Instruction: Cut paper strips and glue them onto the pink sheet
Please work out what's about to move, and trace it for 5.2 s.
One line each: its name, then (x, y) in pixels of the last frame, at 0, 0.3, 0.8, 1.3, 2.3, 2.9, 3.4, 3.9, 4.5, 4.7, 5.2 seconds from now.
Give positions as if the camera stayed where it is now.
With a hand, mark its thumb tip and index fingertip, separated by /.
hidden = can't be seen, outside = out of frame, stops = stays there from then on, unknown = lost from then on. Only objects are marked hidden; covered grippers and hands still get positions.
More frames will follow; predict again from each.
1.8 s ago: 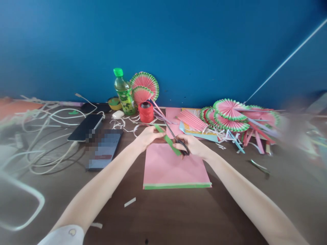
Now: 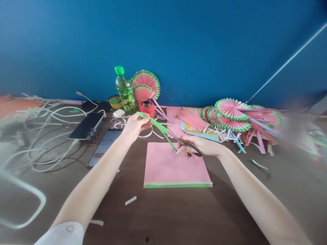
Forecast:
long green paper strip: (156, 124) (157, 124) (158, 125) (158, 125) (158, 126) (161, 127) (163, 128) stops
left hand: (151, 118)/(149, 117) (152, 119)/(151, 118) (154, 120)/(152, 119) (155, 121)/(153, 119) (155, 121)/(154, 118) (158, 127)/(156, 117) (163, 131)/(160, 118) (165, 131)/(161, 119) (163, 130)/(161, 119) (163, 129)/(161, 119) (163, 130)/(162, 123)

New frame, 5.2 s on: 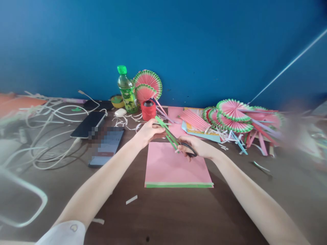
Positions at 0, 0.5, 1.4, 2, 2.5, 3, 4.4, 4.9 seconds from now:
left hand: (165, 130)/(163, 122) (171, 135)/(168, 129) (167, 132)/(167, 133) (167, 133)/(167, 134) (167, 132)/(167, 133) stops

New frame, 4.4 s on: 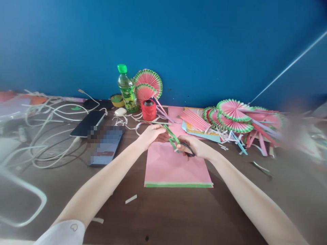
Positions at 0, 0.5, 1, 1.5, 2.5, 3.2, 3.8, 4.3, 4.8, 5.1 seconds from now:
black-handled scissors: (179, 142) (179, 143) (182, 141) (200, 135) (216, 124) (216, 130) (212, 134) stops
long green paper strip: (170, 134) (170, 134) (170, 138) (167, 135) (173, 169) (176, 170) (171, 169) stops
left hand: (168, 131)/(167, 132) (167, 130)/(167, 132) (165, 129)/(165, 132) (160, 122)/(160, 124) (161, 159)/(159, 162) (171, 169)/(171, 167) (170, 165)/(170, 165) (174, 169)/(168, 164) (174, 167)/(167, 164) (173, 166)/(168, 163)
right hand: (175, 147)/(179, 148) (175, 148)/(179, 149) (177, 146)/(182, 148) (196, 142)/(197, 145) (213, 134)/(213, 130) (206, 138)/(215, 136) (201, 141)/(211, 140) stops

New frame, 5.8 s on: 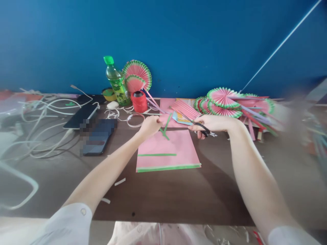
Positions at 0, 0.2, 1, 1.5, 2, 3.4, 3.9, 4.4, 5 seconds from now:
black-handled scissors: (195, 125) (194, 122) (182, 123) (178, 122) (177, 123) (177, 123) (184, 122) (200, 116) (207, 125)
left hand: (161, 124)/(160, 126) (167, 127)/(162, 128) (165, 130)/(163, 123) (165, 131)/(167, 121) (165, 130)/(166, 121) (165, 130)/(167, 122) (163, 127)/(165, 119) (159, 118)/(162, 118) (160, 122)/(162, 122)
right hand: (189, 132)/(197, 134) (189, 131)/(195, 134) (181, 130)/(186, 139) (176, 129)/(182, 135) (176, 130)/(182, 136) (175, 131)/(182, 136) (182, 129)/(188, 136) (203, 127)/(202, 121) (203, 117)/(203, 119)

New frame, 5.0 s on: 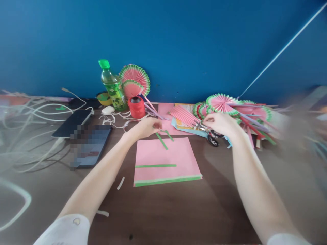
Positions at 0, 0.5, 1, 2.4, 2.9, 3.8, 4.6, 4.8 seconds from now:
long green paper strip: (156, 166) (156, 166) (156, 157) (159, 144) (163, 144) (158, 145) (160, 147) (160, 147)
short green paper strip: (170, 135) (166, 132) (173, 151) (177, 152) stops
left hand: (159, 130)/(161, 130) (168, 162)/(163, 159) (165, 157)/(162, 154) (165, 144)/(163, 140) (162, 144)/(167, 141) (162, 141)/(163, 139) (163, 147)/(162, 146) (163, 147)/(163, 146)
right hand: (203, 126)/(203, 127) (169, 138)/(178, 139) (179, 155)/(186, 147) (178, 154)/(185, 148) (178, 153)/(184, 148) (176, 152)/(183, 148) stops

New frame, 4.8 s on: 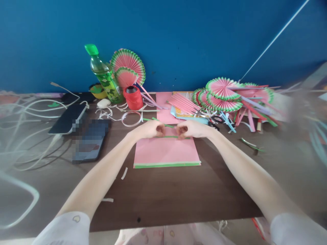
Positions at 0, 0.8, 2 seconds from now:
left hand: (163, 136)/(163, 136) (164, 136)/(163, 135) (150, 116)/(151, 118)
right hand: (178, 140)/(181, 136) (178, 138)/(181, 135) (180, 126)/(180, 127)

